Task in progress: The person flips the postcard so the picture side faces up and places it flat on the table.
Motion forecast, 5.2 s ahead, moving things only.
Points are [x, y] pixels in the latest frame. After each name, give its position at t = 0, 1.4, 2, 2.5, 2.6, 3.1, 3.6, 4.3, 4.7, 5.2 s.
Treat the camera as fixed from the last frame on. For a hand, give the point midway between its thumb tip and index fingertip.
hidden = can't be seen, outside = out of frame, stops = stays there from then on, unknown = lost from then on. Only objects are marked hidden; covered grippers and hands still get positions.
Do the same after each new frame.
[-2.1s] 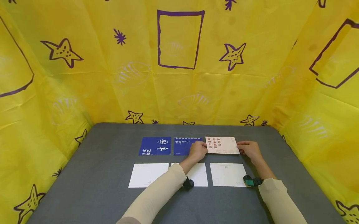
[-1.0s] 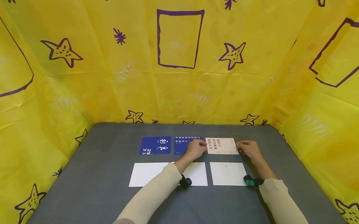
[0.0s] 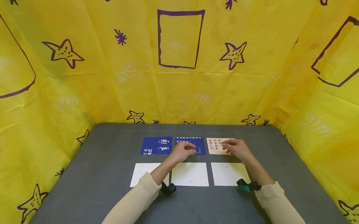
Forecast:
left hand: [194, 151] [151, 164] [138, 169] [135, 171] [135, 171] [135, 174] [135, 172] [133, 171] [133, 170] [133, 168]
right hand: [221, 145] [176, 166] [167, 173] [168, 174] [169, 173] [164, 175] [163, 175] [166, 172] [168, 171] [169, 170]

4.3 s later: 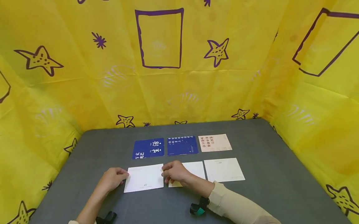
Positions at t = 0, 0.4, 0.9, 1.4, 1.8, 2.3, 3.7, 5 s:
pale pink postcard with red and gray text: [144, 177] [145, 176] [144, 172] [144, 169] [145, 167] [145, 166] [146, 168] [144, 172]
left hand: [124, 177] [124, 176] [124, 174] [123, 171] [124, 170] [125, 169] [125, 171] [122, 174]
right hand: [158, 175] [160, 174] [161, 172] [161, 171] [161, 168] [161, 167] [162, 167] [161, 173]

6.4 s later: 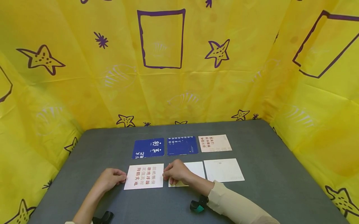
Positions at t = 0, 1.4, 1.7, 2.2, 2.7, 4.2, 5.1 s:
white postcard with dark green text: [186, 174] [186, 174] [186, 174] [186, 174] [186, 174] [186, 174] [184, 166]
left hand: [122, 179] [141, 166] [149, 163] [161, 172] [166, 175] [166, 177] [164, 170]
right hand: [160, 178] [176, 167] [184, 165] [195, 167] [198, 170] [200, 169] [201, 167]

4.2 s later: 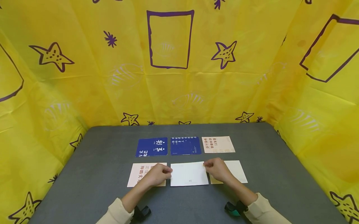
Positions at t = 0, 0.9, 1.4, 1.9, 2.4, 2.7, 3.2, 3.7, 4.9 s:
white postcard with dark green text: [189, 174] [188, 166] [188, 164] [188, 163] [187, 162] [188, 163] [188, 164] [188, 164] [188, 170]
left hand: [169, 176] [168, 169] [169, 165] [167, 164] [167, 163] [167, 165] [167, 163] [167, 163] [167, 173]

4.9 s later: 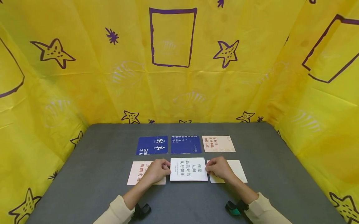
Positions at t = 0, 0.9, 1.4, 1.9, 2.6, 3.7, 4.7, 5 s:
left hand: [167, 171] [171, 170] [187, 167] [203, 172] [210, 173] [209, 173] stops
right hand: [204, 171] [210, 166] [223, 164] [238, 167] [240, 173] [243, 170] stops

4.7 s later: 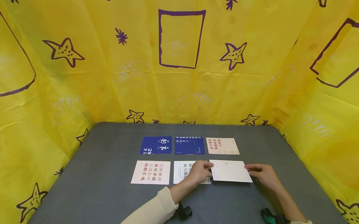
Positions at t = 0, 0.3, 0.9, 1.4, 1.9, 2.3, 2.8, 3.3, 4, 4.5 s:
left hand: [210, 173] [211, 173] [212, 170] [212, 169] [213, 167] [212, 167] [211, 165] [211, 167] [211, 172] [211, 174]

